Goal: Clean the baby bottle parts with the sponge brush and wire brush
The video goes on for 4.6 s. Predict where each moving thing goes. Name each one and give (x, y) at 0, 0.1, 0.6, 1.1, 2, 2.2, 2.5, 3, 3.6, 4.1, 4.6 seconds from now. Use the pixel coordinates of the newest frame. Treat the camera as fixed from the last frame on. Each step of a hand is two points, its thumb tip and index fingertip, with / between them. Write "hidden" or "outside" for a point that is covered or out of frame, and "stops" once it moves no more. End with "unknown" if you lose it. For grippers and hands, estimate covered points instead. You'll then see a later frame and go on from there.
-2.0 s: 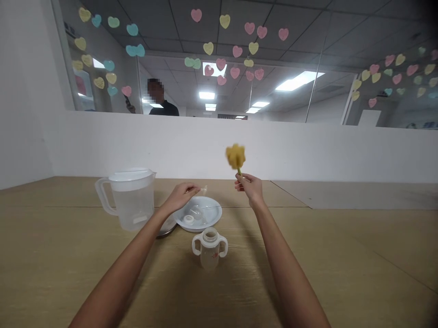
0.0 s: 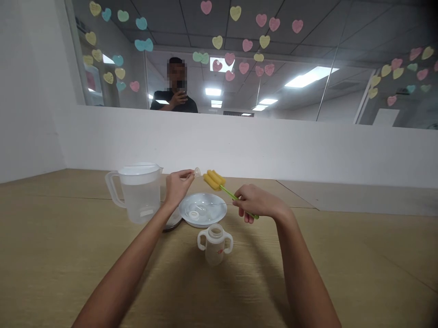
yellow sponge brush with green handle: (220, 185) (218, 187) (218, 188) (217, 190) (213, 196) (211, 198) (212, 198) (217, 198) stops
clear straw with disc and weighted ball: (196, 173) (199, 174) (209, 181) (202, 180) (195, 180) (205, 183) (209, 187) (197, 180) (175, 203) (168, 219) (169, 219)
left hand: (195, 174)/(195, 172) (199, 176)/(199, 174) (209, 185)/(210, 184) (203, 182)/(204, 180) (197, 180)/(194, 177) (206, 185)/(204, 181) (211, 189)/(209, 185) (200, 176)/(196, 172) (172, 203)/(175, 202) (174, 209)/(172, 211) (178, 207)/(176, 205)

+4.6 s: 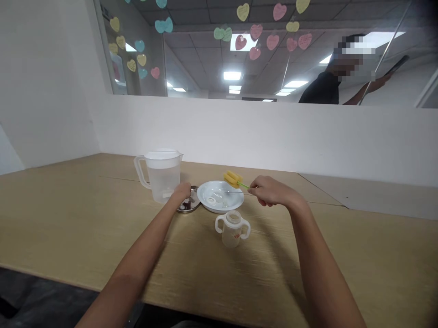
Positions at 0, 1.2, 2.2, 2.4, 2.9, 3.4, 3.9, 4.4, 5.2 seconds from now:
clear plastic bottle cap: (217, 194) (217, 194) (217, 194) (217, 194) (217, 194) (217, 194) (223, 193) (223, 192) (229, 170)
left hand: (195, 191)/(193, 189) (220, 196)/(224, 195) (213, 193)/(218, 190) (213, 194)/(217, 190) (216, 194)/(221, 189) (217, 197)/(222, 192) (220, 201)/(223, 191) (222, 200)/(223, 190) (221, 180)/(232, 148)

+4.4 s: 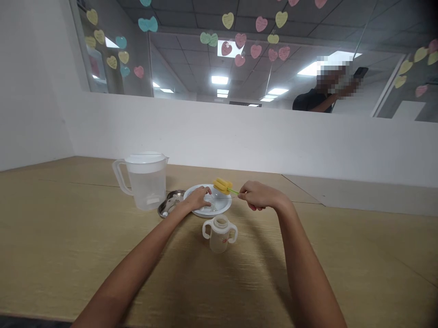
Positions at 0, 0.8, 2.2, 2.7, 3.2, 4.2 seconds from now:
yellow sponge brush with green handle: (228, 189) (222, 183) (227, 186) (232, 171) stops
clear plastic bottle cap: (209, 198) (205, 178) (214, 184) (207, 168) (199, 170) (175, 203)
left hand: (210, 205)/(211, 195) (207, 185)/(218, 152) (219, 173)/(215, 182) (210, 175)/(210, 162) (207, 182)/(206, 157) (176, 207)/(176, 197)
right hand: (241, 199)/(248, 206) (244, 193)/(244, 201) (251, 189)/(246, 188) (255, 178)/(252, 181) (254, 176)/(250, 177) (251, 178)/(251, 182)

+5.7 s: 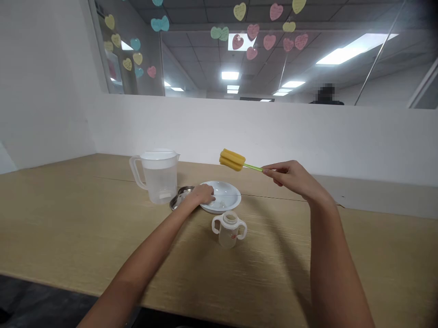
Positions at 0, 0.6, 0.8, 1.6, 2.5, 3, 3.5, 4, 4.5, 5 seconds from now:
yellow sponge brush with green handle: (240, 163) (238, 166) (240, 165) (241, 176) (239, 173) (247, 177) (235, 181) (234, 181) (233, 180) (234, 176)
white bottle screw ring: hidden (211, 196) (214, 184) (213, 180) (211, 193) (210, 201) stops
clear silicone bottle nipple: (222, 205) (222, 205) (222, 205) (222, 205) (221, 200) (221, 182) (222, 175) (225, 175) (222, 175) (218, 172)
left hand: (215, 200)/(214, 196) (212, 204)/(214, 193) (215, 189)/(216, 177) (216, 183)/(215, 176) (222, 207)/(222, 199) (219, 180)/(218, 181) (220, 175)/(221, 174) (222, 176)/(225, 176) (221, 174)/(222, 175) (219, 172)/(215, 171)
right hand: (263, 172)/(261, 174) (262, 173)/(258, 175) (263, 172)/(260, 173) (262, 180)/(259, 181) (262, 178)/(260, 179) (266, 181)/(264, 182) (256, 181)/(252, 186) (256, 181)/(250, 184) (251, 181)/(246, 182) (252, 180)/(247, 180)

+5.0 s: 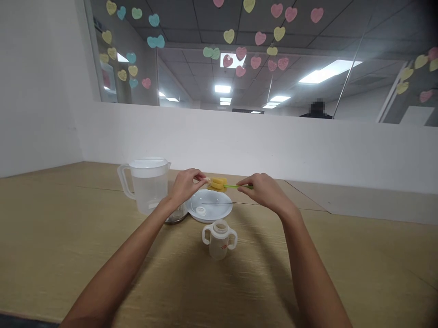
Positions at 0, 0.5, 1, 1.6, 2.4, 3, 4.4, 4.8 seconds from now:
left hand: (209, 181)/(206, 180) (206, 180)/(204, 179) (214, 185)/(216, 184) (212, 179)/(207, 182) (207, 176)/(205, 178) (214, 182)/(211, 184) (197, 180)/(202, 186) (201, 181)/(203, 184)
right hand: (241, 188)/(237, 188) (245, 189)/(242, 191) (244, 189)/(240, 193) (244, 184)/(239, 186) (247, 186)/(242, 188) (247, 188)/(243, 190) (248, 186)/(243, 188) (250, 183)/(245, 185)

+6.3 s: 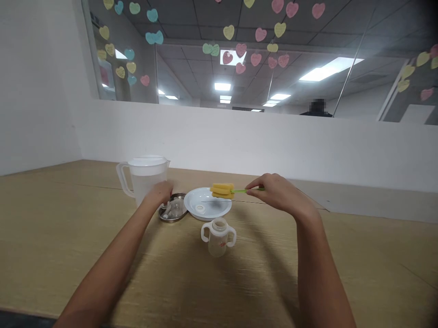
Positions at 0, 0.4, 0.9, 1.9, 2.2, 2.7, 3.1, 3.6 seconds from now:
yellow sponge brush with green handle: (230, 191) (230, 191) (230, 192) (230, 192) (232, 191) (217, 175) (213, 178) (212, 178)
white bottle screw ring: (200, 208) (200, 208) (200, 208) (202, 207) (208, 193) (195, 168) (196, 173) (194, 172)
left hand: (164, 205)/(170, 199) (173, 210)/(176, 204) (179, 209)/(180, 202) (206, 212)/(200, 206) (207, 202)/(208, 187) (196, 175)/(199, 162) (197, 179)/(201, 165) (196, 182)/(202, 167)
right hand: (252, 190)/(246, 196) (252, 191)/(247, 197) (251, 191)/(246, 196) (251, 191)/(246, 195) (253, 189)/(248, 193) (240, 184)/(231, 180) stops

